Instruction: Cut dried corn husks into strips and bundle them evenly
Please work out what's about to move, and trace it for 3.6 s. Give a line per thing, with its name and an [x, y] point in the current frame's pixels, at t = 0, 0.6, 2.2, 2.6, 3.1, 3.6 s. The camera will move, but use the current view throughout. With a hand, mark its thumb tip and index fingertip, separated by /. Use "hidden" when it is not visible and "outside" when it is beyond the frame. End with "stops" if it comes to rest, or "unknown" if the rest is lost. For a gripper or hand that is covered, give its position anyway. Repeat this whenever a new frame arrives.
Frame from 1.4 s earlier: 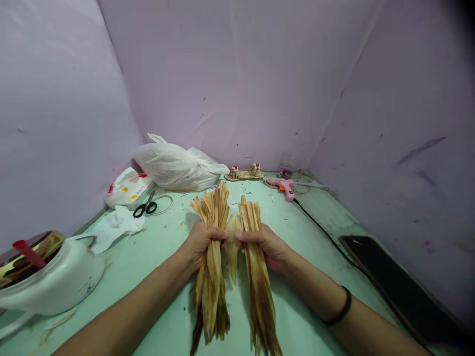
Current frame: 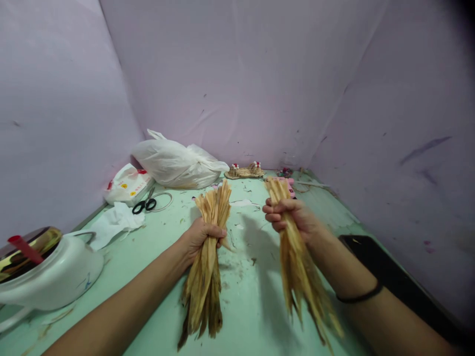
smaller bundle of dried corn husk strips: [295, 249] [265, 267] [260, 268] [259, 266] stops
left hand: [227, 235]/[224, 229] [232, 237]/[240, 226] [234, 238]/[240, 223] [231, 234]/[235, 215] [229, 231]/[231, 215] [228, 232]/[230, 219]
right hand: [275, 213]/[273, 204] [235, 230]/[240, 230] [234, 234]/[231, 227] [236, 234]/[230, 226] [238, 226]/[245, 224] [237, 232]/[240, 224]

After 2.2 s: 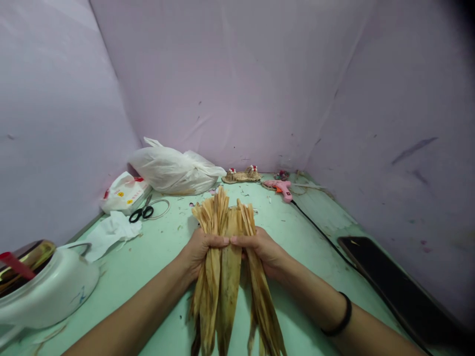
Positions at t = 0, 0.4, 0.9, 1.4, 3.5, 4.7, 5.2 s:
bundle of dried corn husk strips: [210, 265] [209, 264] [211, 263] [210, 262] [193, 248] [190, 247] [209, 267]
smaller bundle of dried corn husk strips: [258, 275] [257, 273] [255, 268] [254, 271] [302, 235] [324, 216] [253, 277]
left hand: [231, 244]/[238, 229] [228, 241]/[232, 221] [226, 238]/[228, 222] [225, 239]/[227, 225] [205, 225]/[211, 215] [203, 225]/[206, 217] [227, 244]/[230, 225]
right hand: [231, 241]/[228, 234] [234, 241]/[227, 233] [235, 232]/[242, 230] [234, 238]/[237, 230] [283, 202]/[283, 195] [316, 188]/[324, 184] [224, 246]/[223, 237]

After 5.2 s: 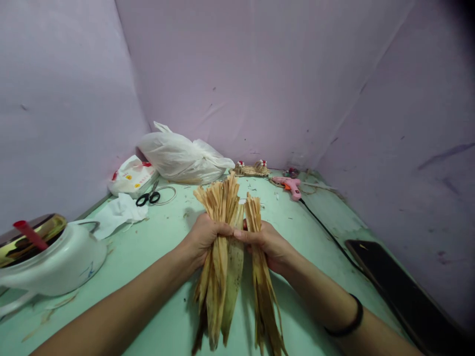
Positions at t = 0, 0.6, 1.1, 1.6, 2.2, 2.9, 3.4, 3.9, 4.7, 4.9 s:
bundle of dried corn husk strips: [217, 255] [216, 257] [216, 257] [192, 233] [213, 256] [219, 261] [200, 240] [200, 240] [217, 256] [216, 256]
smaller bundle of dried corn husk strips: [261, 269] [263, 269] [262, 268] [329, 209] [262, 268] [260, 271] [289, 245] [301, 241] [262, 269] [261, 269]
left hand: [236, 235]/[239, 217] [236, 235]/[237, 218] [236, 238]/[238, 222] [210, 211]/[209, 204] [238, 235]/[243, 217] [238, 239]/[239, 223] [220, 219]/[219, 214] [219, 218]/[219, 212] [237, 234]/[242, 219] [233, 232]/[237, 224]
right hand: [234, 237]/[231, 228] [242, 237]/[238, 223] [245, 234]/[242, 225] [326, 187]/[333, 181] [239, 235]/[243, 232] [236, 237]/[233, 223] [272, 212]/[276, 208] [286, 200]/[287, 197] [243, 238]/[241, 229] [247, 238]/[239, 226]

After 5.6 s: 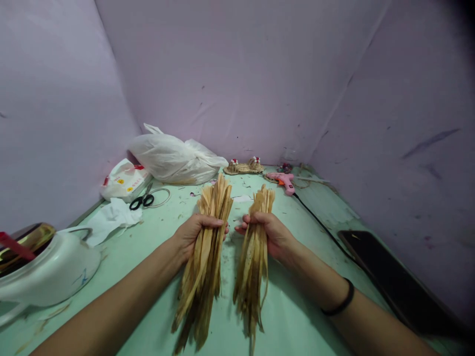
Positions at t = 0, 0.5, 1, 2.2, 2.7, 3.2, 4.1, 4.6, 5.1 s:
bundle of dried corn husk strips: [207, 253] [213, 259] [211, 258] [208, 257] [208, 256] [213, 257] [140, 216] [207, 261] [203, 257]
smaller bundle of dried corn husk strips: [255, 252] [255, 265] [254, 263] [253, 263] [251, 264] [252, 264] [257, 259] [254, 265] [254, 263]
left hand: [222, 226]/[228, 223] [236, 237]/[241, 222] [229, 234]/[231, 227] [229, 233]/[228, 227] [225, 230]/[224, 223] [237, 231]/[234, 216] [172, 196]/[160, 190] [233, 234]/[235, 216] [221, 233]/[220, 224]
right hand: [247, 221]/[245, 217] [232, 226]/[238, 225] [233, 226]/[236, 225] [232, 229]/[235, 226] [232, 233]/[235, 225] [231, 233]/[236, 225] [239, 227]/[241, 219] [233, 235]/[235, 227] [238, 234]/[238, 227]

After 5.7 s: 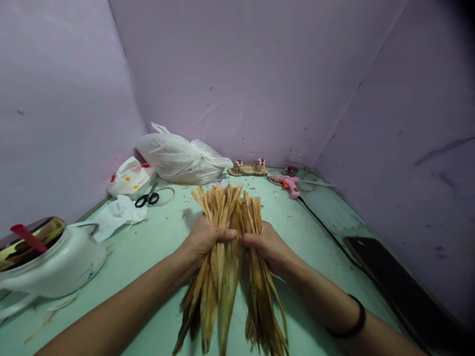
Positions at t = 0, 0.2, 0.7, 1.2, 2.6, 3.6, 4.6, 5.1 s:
bundle of dried corn husk strips: [212, 260] [209, 257] [209, 258] [212, 261] [163, 219] [215, 263] [180, 232] [208, 254]
smaller bundle of dried corn husk strips: [259, 270] [259, 269] [261, 269] [259, 270] [277, 244] [256, 272] [291, 238] [263, 262]
left hand: [239, 234]/[236, 220] [228, 233]/[228, 221] [228, 233]/[227, 223] [230, 237]/[230, 228] [198, 200]/[200, 200] [235, 242]/[241, 218] [205, 209]/[205, 207] [232, 235]/[239, 231]
right hand: [240, 242]/[235, 236] [242, 241]/[239, 234] [240, 239]/[234, 228] [242, 241]/[238, 232] [261, 215]/[261, 208] [234, 244]/[229, 231] [272, 202]/[276, 199] [248, 230]/[246, 222]

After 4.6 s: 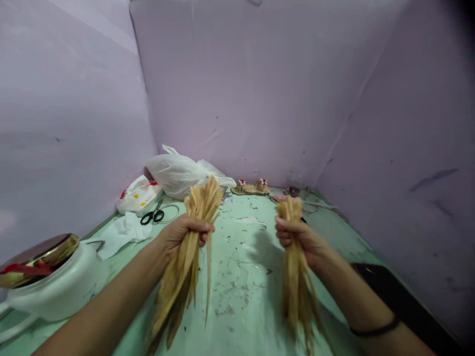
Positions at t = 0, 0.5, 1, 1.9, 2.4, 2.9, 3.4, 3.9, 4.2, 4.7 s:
bundle of dried corn husk strips: [187, 253] [212, 278] [220, 281] [212, 274] [218, 278] [221, 279] [215, 276] [207, 268] [197, 256] [213, 277]
smaller bundle of dried corn husk strips: [295, 263] [268, 288] [267, 292] [272, 284] [268, 286] [266, 290] [269, 286] [285, 262] [336, 247] [270, 285]
left hand: [211, 229]/[211, 227] [237, 257]/[243, 253] [243, 258]/[251, 247] [229, 251]/[239, 241] [239, 255]/[247, 241] [240, 258]/[248, 242] [232, 255]/[242, 241] [219, 240]/[218, 232] [207, 229]/[204, 223] [232, 249]/[234, 244]
right hand: [275, 224]/[279, 222] [252, 253]/[250, 245] [244, 248]/[251, 247] [254, 243]/[256, 244] [247, 242]/[249, 245] [244, 252]/[248, 248] [248, 248]/[251, 246] [270, 226]/[272, 222] [327, 201]/[321, 200] [254, 248]/[255, 242]

